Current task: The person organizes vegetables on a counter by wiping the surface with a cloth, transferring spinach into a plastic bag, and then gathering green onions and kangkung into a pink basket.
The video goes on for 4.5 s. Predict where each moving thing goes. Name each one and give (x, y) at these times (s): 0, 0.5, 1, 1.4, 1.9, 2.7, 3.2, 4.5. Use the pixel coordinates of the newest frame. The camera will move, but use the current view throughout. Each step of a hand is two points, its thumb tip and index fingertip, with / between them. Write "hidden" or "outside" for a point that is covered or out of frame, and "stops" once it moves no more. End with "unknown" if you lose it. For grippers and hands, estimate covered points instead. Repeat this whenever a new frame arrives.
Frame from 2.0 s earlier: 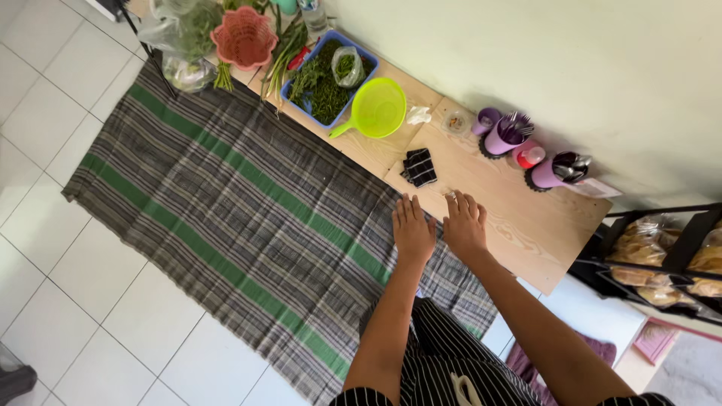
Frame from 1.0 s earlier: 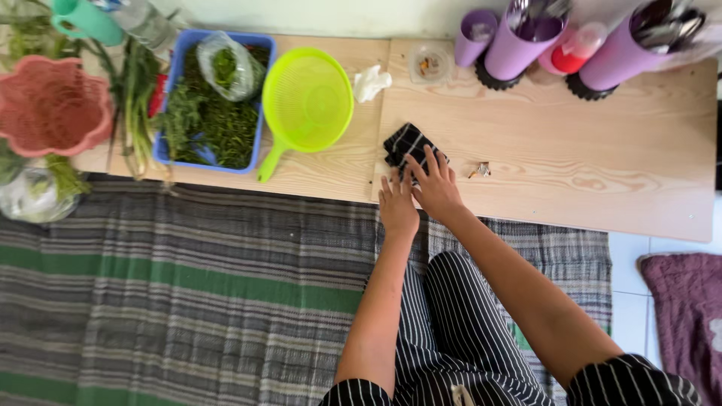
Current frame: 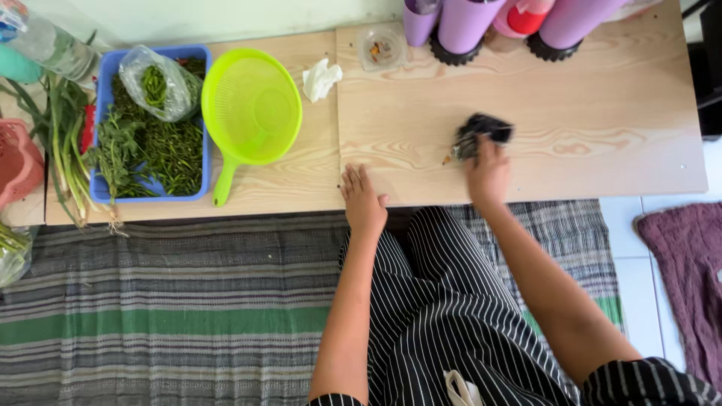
black checked cloth: (482, 134) (564, 102) (415, 110) (460, 86) (460, 95) (460, 105) (483, 94) (448, 128)
cigarette butts: (452, 156) (407, 168) (397, 140) (402, 70) (399, 34) (399, 34) hidden hidden
crumpled white tissue: (320, 79) (320, 79) (320, 79) (320, 79) (320, 79) (384, 58) (388, 31) (388, 31)
left hand: (386, 195)/(359, 165) (416, 178)/(405, 160) (395, 150)/(395, 145) (402, 88)/(401, 79) (372, 71)/(355, 50) (378, 66)/(372, 53) (340, 113)/(332, 92) (371, 173)/(363, 149)
right hand: (472, 161)/(483, 136) (554, 128)/(568, 103) (435, 138)/(431, 113) (454, 128)/(453, 102) (455, 140)/(459, 124) (445, 152)/(443, 121) (466, 138)/(471, 110) (443, 169)/(437, 148)

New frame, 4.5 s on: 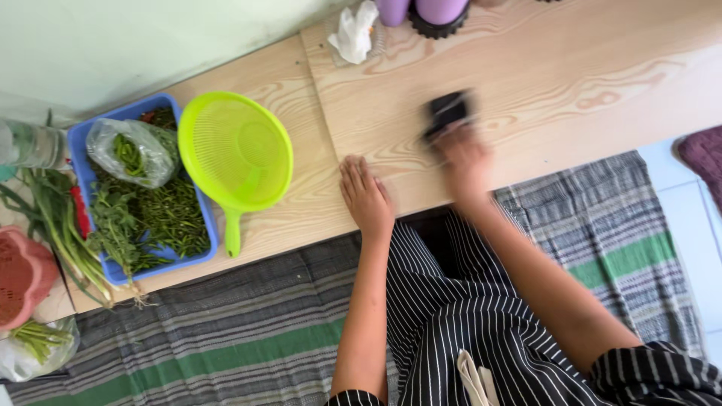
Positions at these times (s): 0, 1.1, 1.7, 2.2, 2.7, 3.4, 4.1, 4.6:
black checked cloth: (448, 116) (595, 38) (639, 7) (636, 3) outside (588, 3) outside (596, 53)
purple holder with metal spoons: outside outside outside outside (552, 20) outside outside outside
left hand: (375, 179)/(361, 157) (513, 98)/(511, 67) outside (616, 4)/outside (546, 74)/(499, 48) (539, 71)/(493, 31) (570, 5)/outside (552, 5)/outside
right hand: (451, 156)/(440, 136) (586, 89)/(587, 47) (609, 41)/(624, 11) (605, 49)/(615, 16) outside (581, 56)/(581, 18) (661, 32)/outside (591, 93)/(588, 59)

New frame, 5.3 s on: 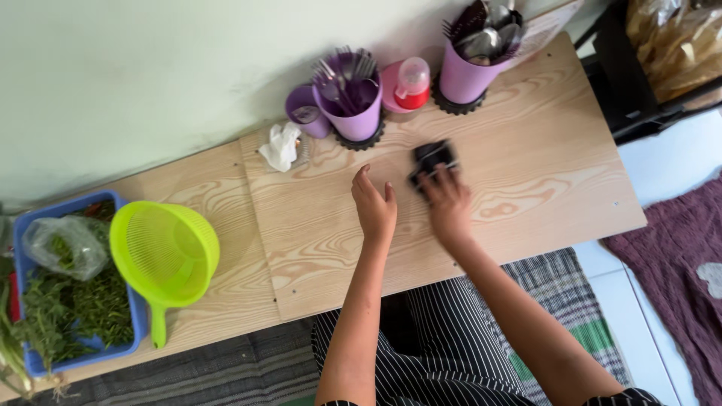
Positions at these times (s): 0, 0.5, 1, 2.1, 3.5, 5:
black checked cloth: (433, 162) (476, 130) (402, 164) (412, 135) (503, 164) (457, 198)
purple holder with forks: (351, 101) (351, 101) (340, 93) (316, 154) (352, 120) (352, 120)
left hand: (388, 185)/(368, 166) (372, 170)/(334, 145) (383, 107)/(327, 102) (350, 180)/(309, 159) (342, 207)/(316, 187) (295, 282)/(264, 268)
right hand: (434, 196)/(423, 174) (459, 162)/(461, 132) (403, 197)/(393, 173) (416, 171)/(408, 143) (493, 197)/(495, 171) (453, 230)/(450, 204)

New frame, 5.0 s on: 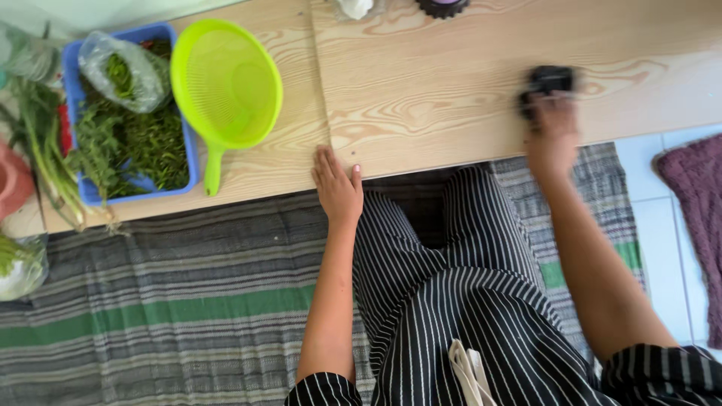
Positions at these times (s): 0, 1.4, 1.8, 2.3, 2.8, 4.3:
black checked cloth: (546, 90) (328, 137) (320, 149) (289, 106) (264, 50) (246, 104)
lime green colander: (227, 85) (227, 85) (236, 91) (325, 38) (330, 13) (135, 120)
left hand: (357, 165)/(327, 147) (320, 139)/(302, 127) (352, 146)/(317, 125) (313, 109)/(295, 88) (282, 46)/(264, 25) (249, 119)/(230, 100)
right hand: (532, 127)/(536, 97) (344, 163)/(329, 131) (303, 107)/(318, 103) (398, 77)/(394, 81) (403, 62)/(398, 65) (259, 134)/(250, 111)

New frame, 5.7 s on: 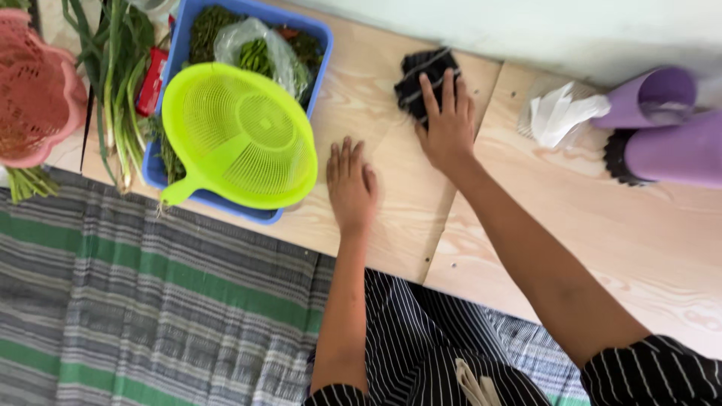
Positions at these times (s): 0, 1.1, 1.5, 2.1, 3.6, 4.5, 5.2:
black checked cloth: (428, 81) (403, 179) (348, 186) (398, 210) (375, 234) (444, 251) (338, 234)
blue tray of greens: (238, 107) (238, 107) (238, 107) (238, 107) (312, 133) (386, 142) (402, 134)
left hand: (367, 167)/(360, 142) (340, 234)/(330, 201) (315, 240)/(306, 212) (307, 246)/(307, 215) (334, 224)/(312, 201) (405, 226)/(391, 211) (309, 241)/(316, 232)
right hand: (414, 125)/(422, 77) (394, 217)/(399, 187) (336, 217)/(335, 187) (386, 243)/(391, 216) (363, 225)/(386, 190) (445, 237)/(466, 219) (326, 243)/(352, 228)

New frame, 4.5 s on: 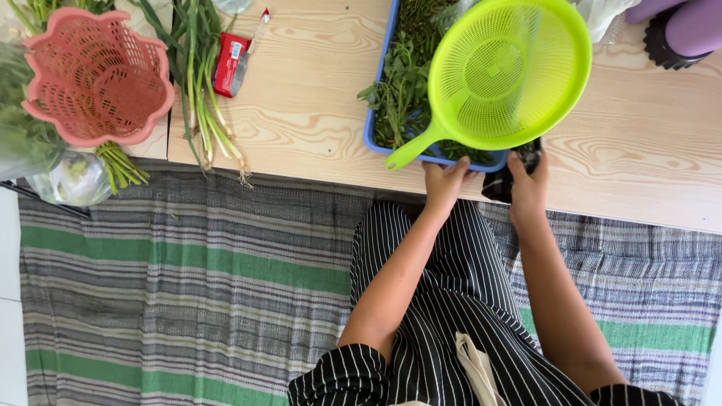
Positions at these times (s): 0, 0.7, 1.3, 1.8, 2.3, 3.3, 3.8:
black checked cloth: (510, 171) (404, 175) (339, 88) (345, 8) outside (313, 64) (326, 67)
blue tray of greens: (449, 73) (464, 63) stops
red snack wrapper: (231, 64) (231, 64) (231, 64) (231, 64) (231, 64) (245, 59) (231, 70)
left hand: (466, 158)/(446, 152) (381, 182)/(384, 174) (321, 132)/(311, 106) (330, 88)/(316, 63) (313, 79)/(295, 56) (262, 106)/(250, 83) (254, 115)/(236, 87)
right hand: (512, 156)/(526, 139) (392, 187)/(412, 173) (332, 128)/(325, 98) (340, 54)/(329, 17) (356, 27)/outside (311, 104)/(302, 75) (317, 103)/(312, 71)

